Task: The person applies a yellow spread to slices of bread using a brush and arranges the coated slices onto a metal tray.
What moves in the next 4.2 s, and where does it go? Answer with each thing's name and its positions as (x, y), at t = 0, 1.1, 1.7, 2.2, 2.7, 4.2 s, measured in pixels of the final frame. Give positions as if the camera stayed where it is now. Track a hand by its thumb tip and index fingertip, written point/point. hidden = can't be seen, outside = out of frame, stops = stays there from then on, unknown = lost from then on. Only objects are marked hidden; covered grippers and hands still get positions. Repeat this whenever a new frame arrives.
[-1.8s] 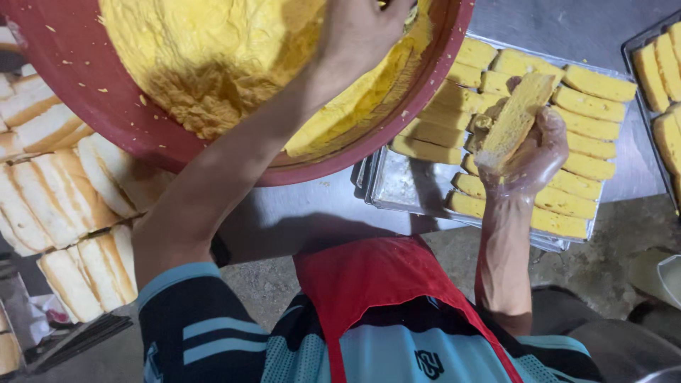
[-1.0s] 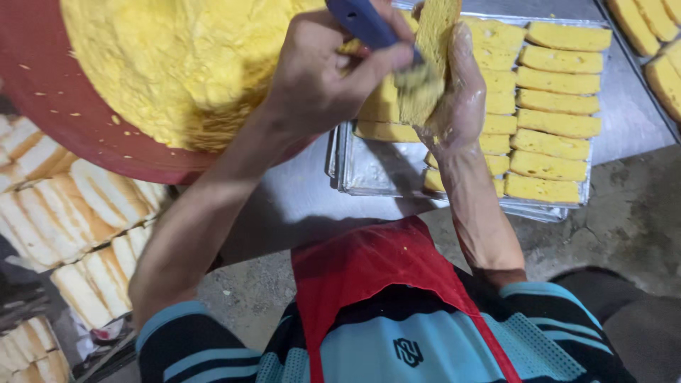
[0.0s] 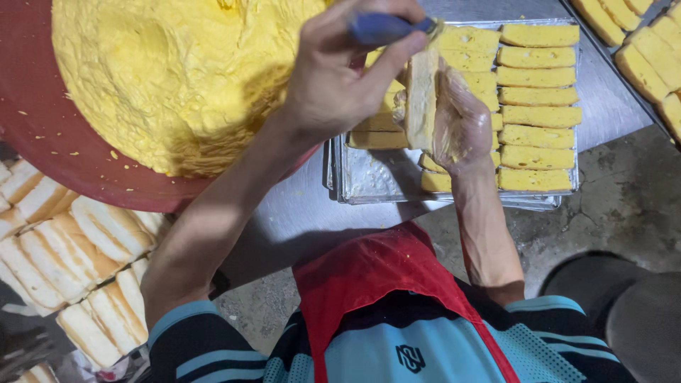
blue-handled brush: (394, 29) (342, 18) (406, 166) (397, 77) (414, 6) (244, 195)
bread slice with yellow spread: (422, 98) (475, 105) (447, 67) (442, 71) (445, 97) (380, 143)
left hand: (413, 53)/(416, 35) outside/(336, 2) (438, 173)/(440, 146) (414, 113)/(428, 99) outside/(383, 4) (263, 184)/(247, 178)
right hand: (458, 73)/(428, 49) (512, 73)/(467, 64) (486, 25)/(441, 22) (480, 46)/(440, 33) (460, 73)/(425, 48) (388, 170)/(388, 110)

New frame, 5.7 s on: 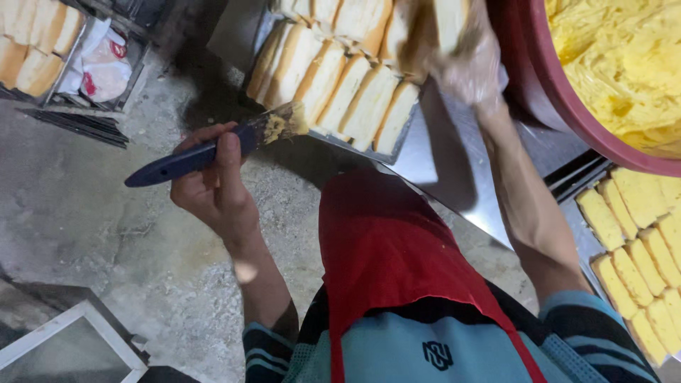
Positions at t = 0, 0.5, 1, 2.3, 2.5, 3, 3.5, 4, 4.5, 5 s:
blue-handled brush: (218, 150) (280, 124) (433, 107) (666, 145) outside outside outside outside outside outside
long bread slice: (451, 23) (554, 162) (649, 290) (670, 306) (665, 292) (655, 257) (661, 267) outside (674, 290) (644, 234)
left hand: (225, 135)/(219, 128) (277, 116)/(272, 114) (502, 126)/(489, 121) (678, 153)/(666, 145) outside outside outside outside outside outside
right hand: (429, 54)/(453, 14) (399, 141)/(382, 114) (622, 298)/(662, 289) outside outside outside outside outside outside (679, 254)/(672, 231)

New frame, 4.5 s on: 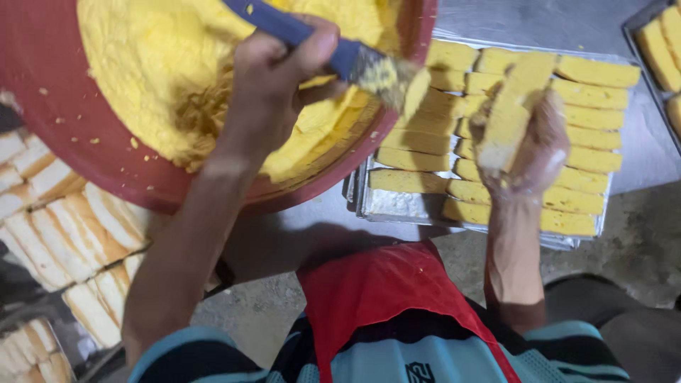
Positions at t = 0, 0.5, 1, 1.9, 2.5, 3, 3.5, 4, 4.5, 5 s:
blue-handled brush: (335, 53) (423, 51) (384, 48) (334, 44) (440, 3) (444, 56) (441, 212) (356, 23) (417, 154) (439, 209)
long bread slice: (515, 112) (450, 87) (450, 106) (496, 124) (473, 140) (482, 115) (477, 98) (484, 97) (472, 73) (484, 84)
left hand: (330, 42)/(336, 41) (443, 111)/(450, 90) unknown
right hand: (553, 92)/(518, 78) (492, 70)/(463, 57) (479, 90)/(444, 78) (533, 126)/(501, 98) (487, 112)/(465, 93) (509, 89)/(473, 69) (520, 70)/(480, 59) (548, 70)/(499, 61) (513, 47)/(477, 30) (522, 54)/(486, 26)

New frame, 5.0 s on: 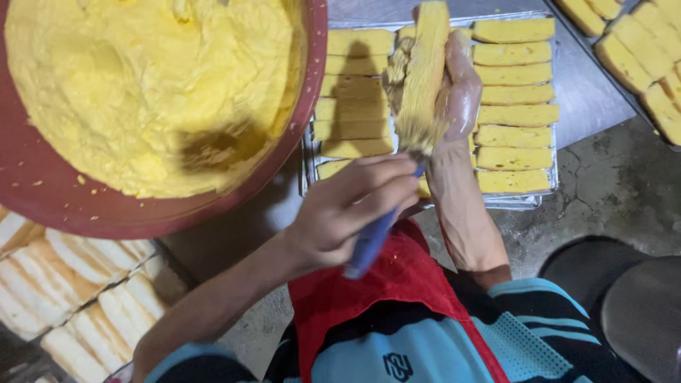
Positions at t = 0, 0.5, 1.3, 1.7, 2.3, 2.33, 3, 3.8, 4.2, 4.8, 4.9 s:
blue-handled brush: (392, 204) (385, 5) (252, 113) (196, 171) (197, 169) (198, 170) (147, 175) (259, 57) (354, 123) (363, 147) (343, 61)
long bread slice: (425, 69) (416, 98) (336, 196) (338, 191) (338, 191) (338, 191) (341, 214) (452, 120) (396, 90) (393, 112) (397, 122)
bread slice with yellow spread: (429, 194) (429, 194) (429, 194) (429, 194) (404, 189) (404, 189) (417, 210) stops
left hand: (400, 184)/(407, 160) (390, 43)/(391, 27) (262, 122)/(260, 113) (194, 166)/(190, 162) (231, 159)/(222, 156) (232, 160)/(223, 156) (199, 162)/(176, 148) (258, 42)/(262, 44) (371, 129)/(369, 105) (380, 153)/(384, 134) (350, 84)/(351, 73)
right hand: (463, 33)/(423, 11) (456, 59)/(409, 54) (356, 205)/(317, 181) (374, 171)/(372, 119) (389, 191)/(382, 165) (389, 191)/(381, 166) (356, 218)/(343, 189) (481, 104)/(449, 84) (432, 70)/(396, 57) (426, 89)/(403, 77) (417, 99)/(394, 90)

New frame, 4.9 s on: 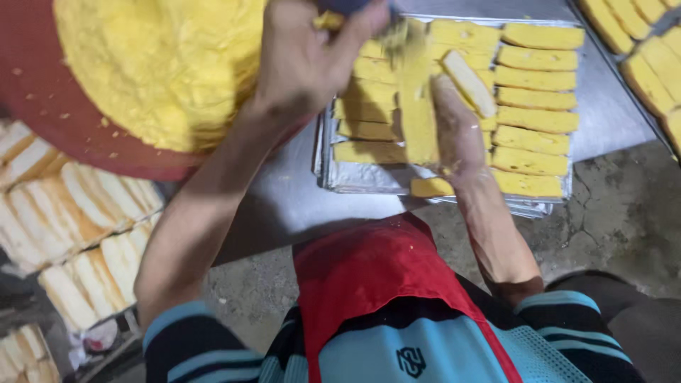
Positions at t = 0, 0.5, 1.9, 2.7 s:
blue-handled brush: (378, 16) (244, 73) (229, 112) (229, 112)
long bread slice: (418, 101) (355, 169) (403, 160) (403, 160)
small plain bread slice: (469, 84) (469, 84) (502, 15) (155, 235)
left hand: (382, 43)/(385, 32) (266, 70)/(266, 76) (118, 211)/(91, 182) (159, 369)/(160, 344)
right hand: (440, 80)/(416, 69) (368, 180)/(364, 159) (492, 56)/(510, 27) (213, 260)/(186, 249)

